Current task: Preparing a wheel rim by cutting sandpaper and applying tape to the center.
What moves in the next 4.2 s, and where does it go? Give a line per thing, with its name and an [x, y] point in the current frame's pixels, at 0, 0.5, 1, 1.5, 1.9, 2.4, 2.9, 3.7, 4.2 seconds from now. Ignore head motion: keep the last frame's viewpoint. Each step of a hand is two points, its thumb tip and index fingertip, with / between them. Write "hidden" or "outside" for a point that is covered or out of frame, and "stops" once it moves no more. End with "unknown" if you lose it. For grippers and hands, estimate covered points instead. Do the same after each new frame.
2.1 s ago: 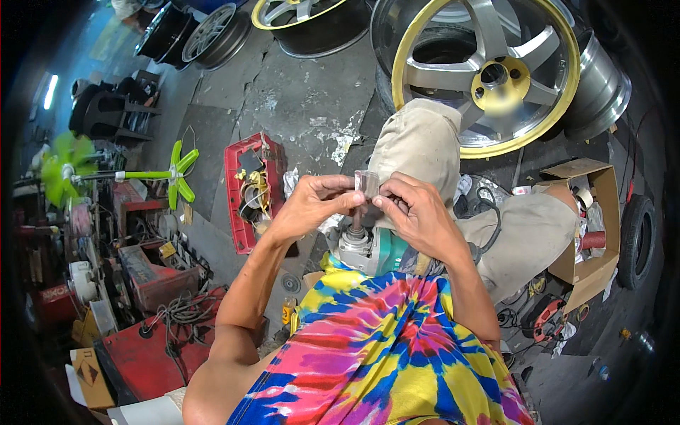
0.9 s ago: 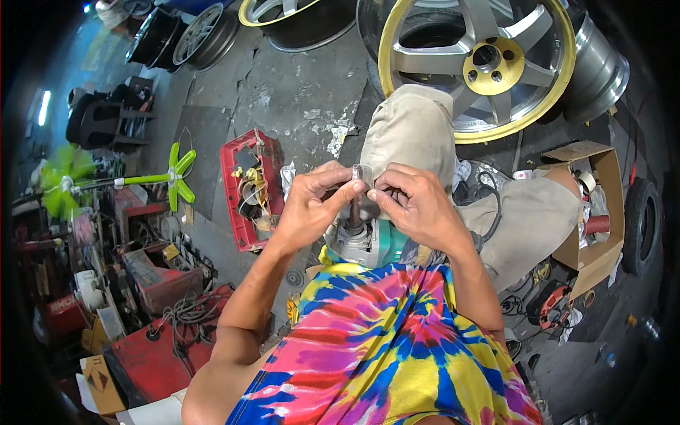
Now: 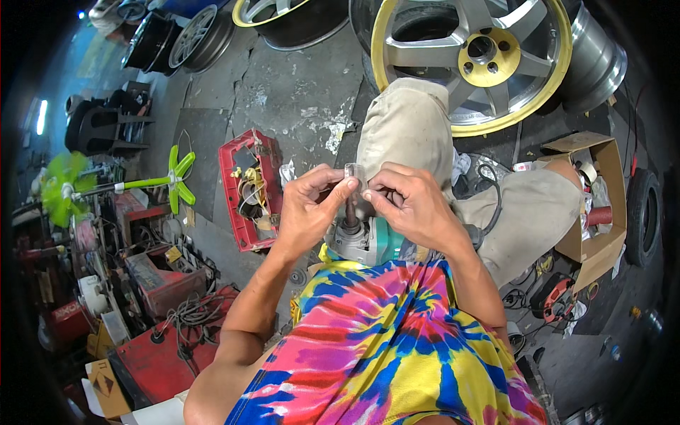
small piece of sandpaper: [353, 175] [350, 180] [353, 180] [347, 190] [348, 185] [341, 204] [312, 179] stops
green angle grinder: [374, 241] [375, 244] [372, 244] [371, 248] [370, 249] [402, 241] [383, 236] stops
left hand: [354, 185]/[354, 181] [356, 192]/[341, 196] [352, 192]/[353, 188] [351, 200]/[345, 198] [359, 193]/[350, 192] [336, 190]/[331, 193] [316, 184]/[315, 193] [313, 190]/[313, 195] [321, 193]/[318, 198]
right hand: [372, 197]/[377, 190] [354, 205]/[368, 199] [347, 207]/[366, 205] [346, 212]/[359, 208] [352, 207]/[362, 203] [343, 211]/[352, 204] [570, 192]/[567, 192] [513, 195]/[516, 196] [586, 217]/[586, 200]

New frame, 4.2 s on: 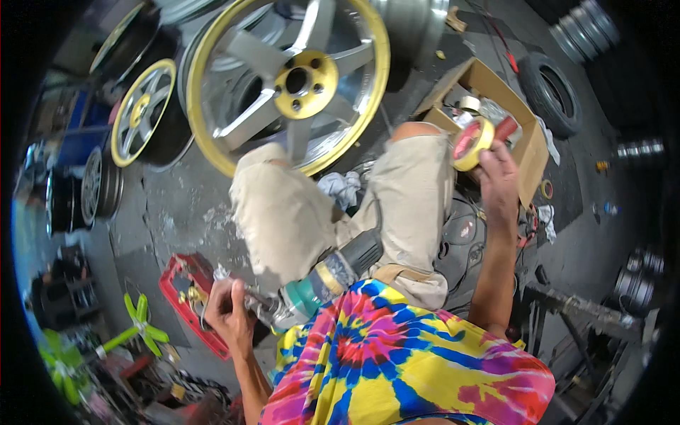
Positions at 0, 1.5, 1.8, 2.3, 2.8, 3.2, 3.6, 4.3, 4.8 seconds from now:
small piece of sandpaper: [224, 276] [259, 251] [261, 255] [255, 254] [259, 263] [256, 262] [257, 259] [258, 265] [260, 266]
yellow masking tape roll: [472, 143] [247, 235] [250, 237] [248, 223] [283, 254] [278, 253] [291, 244] [273, 269] [282, 274]
green angle grinder: [308, 292] [303, 295] [302, 297] [302, 295] [297, 300] [293, 303] [297, 299] [291, 307] [291, 315]
left hand: [239, 282]/[239, 287] [264, 264]/[267, 257] [265, 265]/[268, 259] [260, 266]/[262, 260] [261, 274]/[263, 269] [261, 274]/[263, 267] [260, 270]/[263, 266] [261, 272]/[260, 271] [266, 274]/[264, 276]
right hand: [478, 152]/[471, 137] [263, 234]/[252, 222] [271, 247]/[260, 235] [260, 245]/[259, 239] [285, 271]/[289, 258] [273, 268]/[277, 253] [292, 262]/[291, 248] [269, 283]/[272, 270] [268, 280]/[276, 269]

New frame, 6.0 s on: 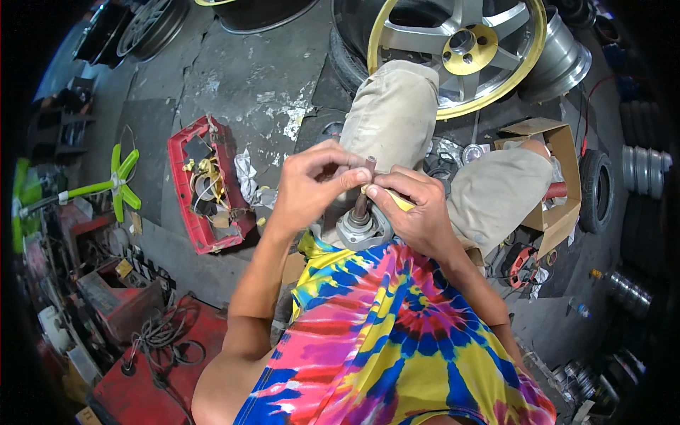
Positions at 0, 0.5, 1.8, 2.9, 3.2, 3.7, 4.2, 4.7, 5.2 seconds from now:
small piece of sandpaper: [370, 167] [377, 170] [381, 167] [385, 159] [388, 163] [398, 170] [402, 166] [402, 159] [403, 157]
yellow masking tape roll: [397, 197] [402, 199] [404, 201] [402, 196] [405, 197] [412, 199] [415, 201] [415, 191] [414, 195]
green angle grinder: [367, 226] [373, 232] [380, 232] [377, 222] [382, 226] [383, 225] [388, 229] [384, 221] [390, 226]
left hand: [362, 173]/[365, 165] [375, 179]/[373, 173] [395, 170]/[380, 168] [381, 170]/[378, 152] [389, 171]/[386, 164] [396, 172]/[400, 175] [404, 170]/[397, 166] [399, 171]/[403, 164] [405, 165]/[400, 155]
right hand: [369, 191]/[373, 185] [380, 195]/[382, 187] [381, 190]/[385, 186] [379, 192]/[380, 186] [389, 192]/[388, 184] [386, 195]/[386, 190] [400, 196]/[400, 187] [393, 188]/[393, 180] [399, 188]/[400, 179]

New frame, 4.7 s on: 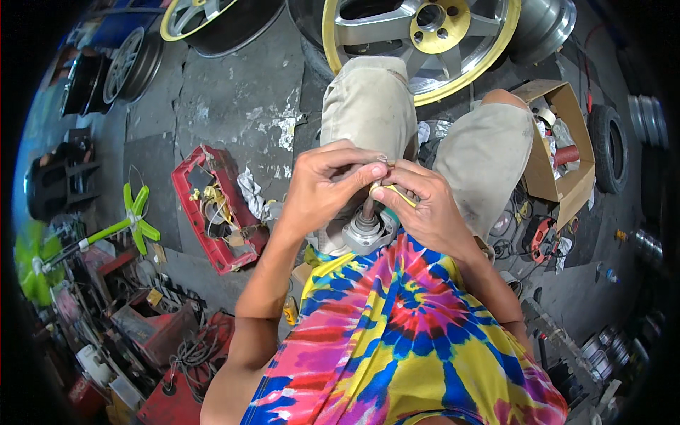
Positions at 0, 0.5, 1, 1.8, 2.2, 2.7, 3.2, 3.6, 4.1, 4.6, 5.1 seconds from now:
small piece of sandpaper: [380, 163] [379, 162] [388, 179] [394, 167] [385, 165] [396, 168] [364, 182] [322, 171] [312, 168] [329, 177] [325, 168]
yellow masking tape roll: [401, 193] [399, 197] [406, 202] [410, 195] [408, 195] [419, 192] [394, 202] [354, 189] [349, 189] [363, 182] [359, 186]
green angle grinder: [372, 229] [376, 235] [378, 233] [380, 229] [381, 235] [384, 230] [369, 233] [348, 223] [339, 233] [352, 228] [348, 227]
left hand: [379, 176]/[383, 168] [382, 170]/[375, 161] [389, 178]/[397, 185] [393, 173]/[397, 165] [393, 172]/[382, 157] [392, 174]/[391, 169] [360, 179]/[370, 194] [310, 168]/[330, 177] [321, 170]/[310, 164] [332, 183]/[336, 176] [327, 176]/[319, 161]
right hand: [376, 194]/[377, 185] [383, 193]/[383, 184] [380, 204]/[377, 200] [389, 195]/[387, 186] [384, 190]/[392, 183] [398, 196]/[399, 184] [364, 206]/[362, 196] [324, 197]/[328, 190] [331, 192]/[337, 188] [343, 199]/[347, 190] [337, 196]/[346, 190]

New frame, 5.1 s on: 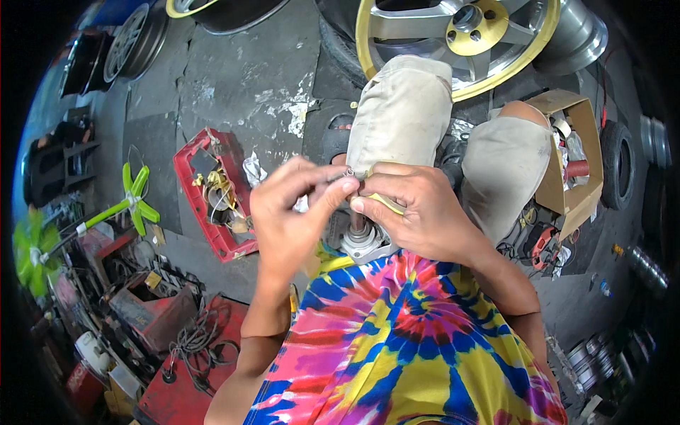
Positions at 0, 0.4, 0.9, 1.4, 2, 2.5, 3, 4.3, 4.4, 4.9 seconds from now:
small piece of sandpaper: [350, 174] [351, 178] [364, 195] [361, 181] [365, 183] [361, 181] [367, 190] [371, 189] [369, 188] [364, 178]
yellow masking tape roll: [385, 198] [397, 190] [402, 195] [398, 202] [396, 183] [394, 193] [402, 185] [402, 192] [399, 191] [394, 196]
left hand: [351, 184]/[343, 166] [348, 185]/[344, 173] [362, 191]/[376, 187] [371, 190]/[360, 178] [362, 182]/[372, 176] [357, 185]/[359, 165] [361, 184]/[366, 176] [368, 185]/[369, 181] [368, 180]/[371, 178] [361, 187]/[361, 170]
right hand: [361, 207]/[370, 200] [372, 206]/[375, 191] [375, 211]/[372, 202] [375, 210]/[380, 204] [373, 200]/[370, 192] [367, 204]/[371, 195] [379, 207]/[385, 199] [377, 209]/[379, 201] [375, 207]/[374, 201] [369, 205]/[373, 198]

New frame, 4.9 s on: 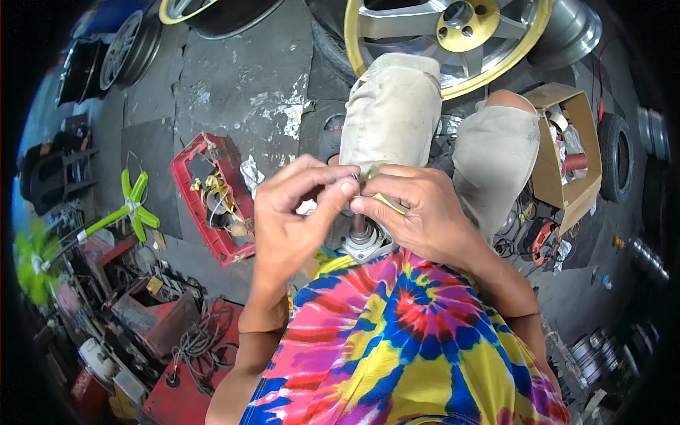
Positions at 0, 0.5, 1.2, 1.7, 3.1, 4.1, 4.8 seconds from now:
small piece of sandpaper: [356, 178] [360, 199] [361, 183] [359, 178] [358, 188] [363, 189] [365, 187]
yellow masking tape roll: [387, 195] [389, 207] [384, 209] [387, 203] [395, 216] [398, 220] [396, 209]
left hand: [353, 187]/[353, 170] [361, 201]/[365, 195] [360, 189]/[357, 181] [364, 194]/[361, 183] [365, 192]/[355, 187] [371, 194]/[360, 189] [373, 200]/[362, 184]
right hand: [362, 205]/[366, 198] [364, 219]/[356, 208] [363, 213]/[369, 202] [362, 211]/[369, 204] [373, 215]/[377, 212] [376, 219]/[381, 211] [371, 222]/[375, 189]

